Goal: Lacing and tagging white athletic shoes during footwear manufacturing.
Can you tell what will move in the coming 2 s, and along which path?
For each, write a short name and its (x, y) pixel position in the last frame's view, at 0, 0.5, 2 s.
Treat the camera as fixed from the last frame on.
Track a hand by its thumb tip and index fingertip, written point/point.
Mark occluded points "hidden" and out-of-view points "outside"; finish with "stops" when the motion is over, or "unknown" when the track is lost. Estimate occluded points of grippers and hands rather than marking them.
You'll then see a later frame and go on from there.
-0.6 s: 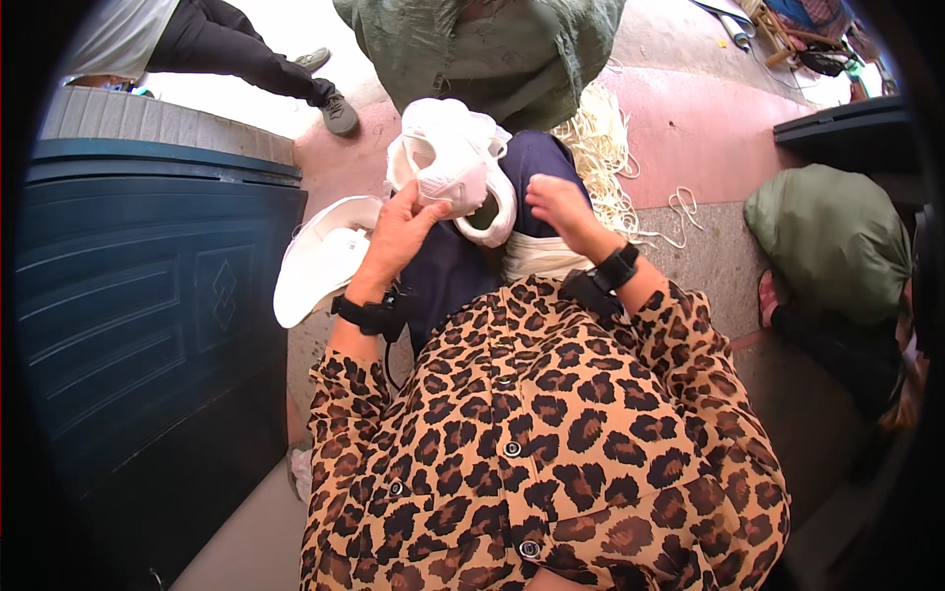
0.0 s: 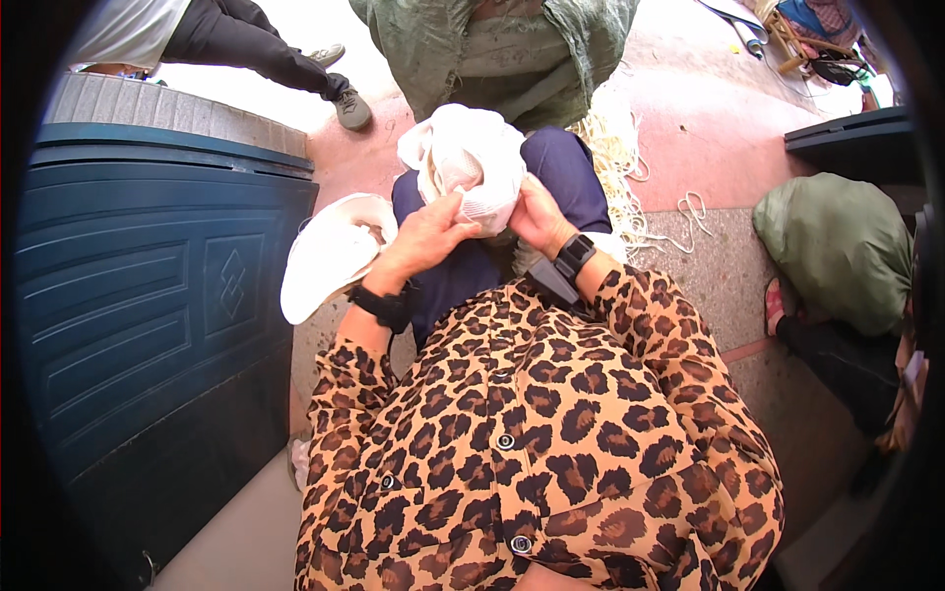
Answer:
left hand: (473, 232)/(472, 203) (489, 248)/(506, 210) (464, 200)/(445, 193)
right hand: (515, 167)/(494, 163) (520, 190)/(500, 197) (513, 206)/(492, 175)

